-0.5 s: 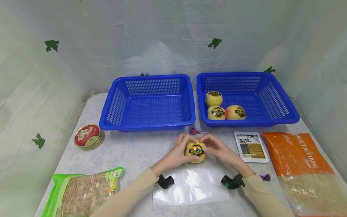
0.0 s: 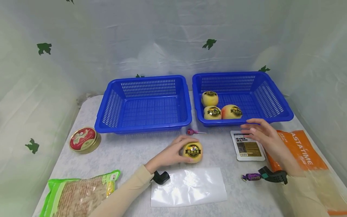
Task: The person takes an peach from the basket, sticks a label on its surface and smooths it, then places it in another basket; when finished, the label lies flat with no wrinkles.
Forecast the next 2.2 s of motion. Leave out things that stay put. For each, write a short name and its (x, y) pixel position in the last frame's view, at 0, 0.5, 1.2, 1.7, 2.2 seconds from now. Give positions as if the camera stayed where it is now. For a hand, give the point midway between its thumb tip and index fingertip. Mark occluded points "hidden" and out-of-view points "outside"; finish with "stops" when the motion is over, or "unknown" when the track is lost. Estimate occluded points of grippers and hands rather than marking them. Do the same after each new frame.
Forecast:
yellow peach with black label: (192, 152) (206, 143) (226, 91) (233, 92) (228, 96)
left hand: (191, 151) (203, 141) (225, 89) (230, 90) (225, 92)
right hand: (243, 126) (264, 120) stops

